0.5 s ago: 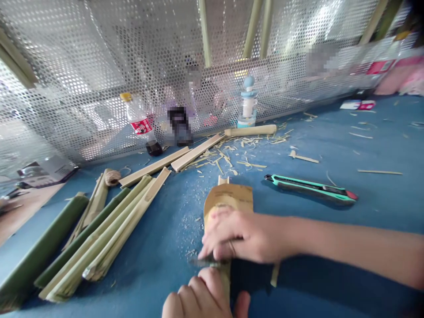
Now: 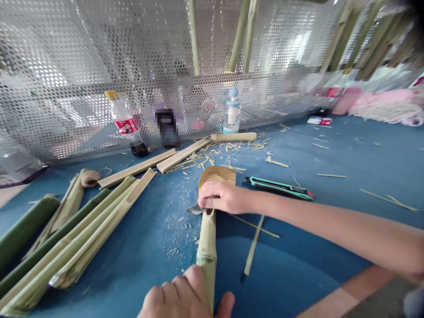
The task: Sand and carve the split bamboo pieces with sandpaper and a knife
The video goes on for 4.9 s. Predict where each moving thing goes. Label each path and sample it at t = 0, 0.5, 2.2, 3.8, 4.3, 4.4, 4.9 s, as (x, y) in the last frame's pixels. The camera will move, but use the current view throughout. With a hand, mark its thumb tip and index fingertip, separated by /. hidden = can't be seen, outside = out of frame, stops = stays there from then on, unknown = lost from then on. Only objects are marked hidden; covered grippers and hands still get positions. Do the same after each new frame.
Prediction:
split bamboo piece with carved slot: hidden (214, 252) (216, 217) stops
tan sandpaper sheet: (216, 181) (217, 193) (229, 161) (223, 178) (222, 182) (221, 179) (221, 194)
right hand: (198, 220)/(199, 227) (200, 229)/(199, 234) (212, 185)/(210, 192) (209, 214)/(204, 218) (208, 219)/(202, 224) (207, 211)/(202, 218) (209, 223)/(206, 231)

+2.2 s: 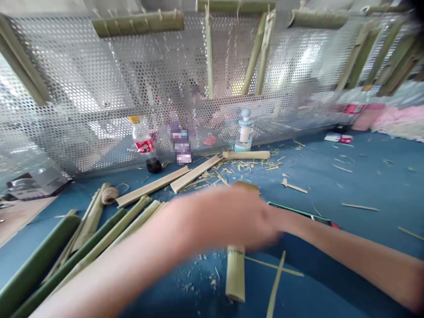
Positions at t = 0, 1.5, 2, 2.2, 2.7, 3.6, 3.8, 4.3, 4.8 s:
tan sandpaper sheet: (245, 187) (239, 207) (238, 211) (237, 207) (237, 224) (237, 200) (233, 231) (238, 199) (237, 202)
right hand: (227, 212)/(224, 218) (226, 248)/(219, 251) (224, 253)/(218, 257) (223, 244)/(218, 249) (226, 258)/(222, 266) (221, 241)/(219, 250) (222, 261)/(217, 269) (222, 226)/(214, 228) (224, 249)/(214, 252)

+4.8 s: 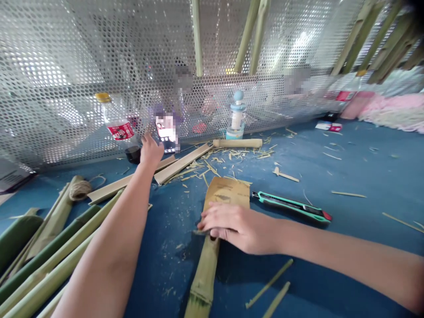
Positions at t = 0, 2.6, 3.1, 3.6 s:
tan sandpaper sheet: (227, 196) (230, 193) (225, 200) (221, 210)
left hand: (162, 141)/(156, 136) (165, 142)/(162, 143) (165, 142)/(162, 141) (163, 135)/(158, 133)
right hand: (211, 252)/(199, 255) (211, 233)/(198, 230) (207, 239)/(199, 243) (206, 247)/(200, 251)

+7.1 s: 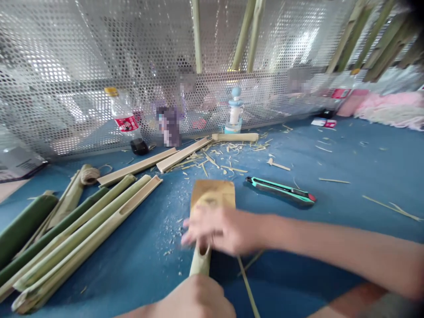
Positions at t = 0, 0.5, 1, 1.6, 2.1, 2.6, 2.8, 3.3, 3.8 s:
split bamboo piece with carved slot: (201, 261) (197, 254) (194, 248) (196, 248) (191, 255) (201, 238) (205, 246) (205, 246) (211, 240)
tan sandpaper sheet: (213, 201) (222, 169) (212, 182) (205, 182) (215, 205) (229, 174) (216, 199) (215, 203) (220, 184)
right hand: (200, 235)/(187, 239) (215, 178)/(213, 182) (201, 219)/(190, 219) (200, 223)/(195, 230) (198, 231)/(201, 238) (207, 205)/(206, 210) (200, 225)/(188, 227) (200, 235)/(185, 237) (207, 215)/(193, 216)

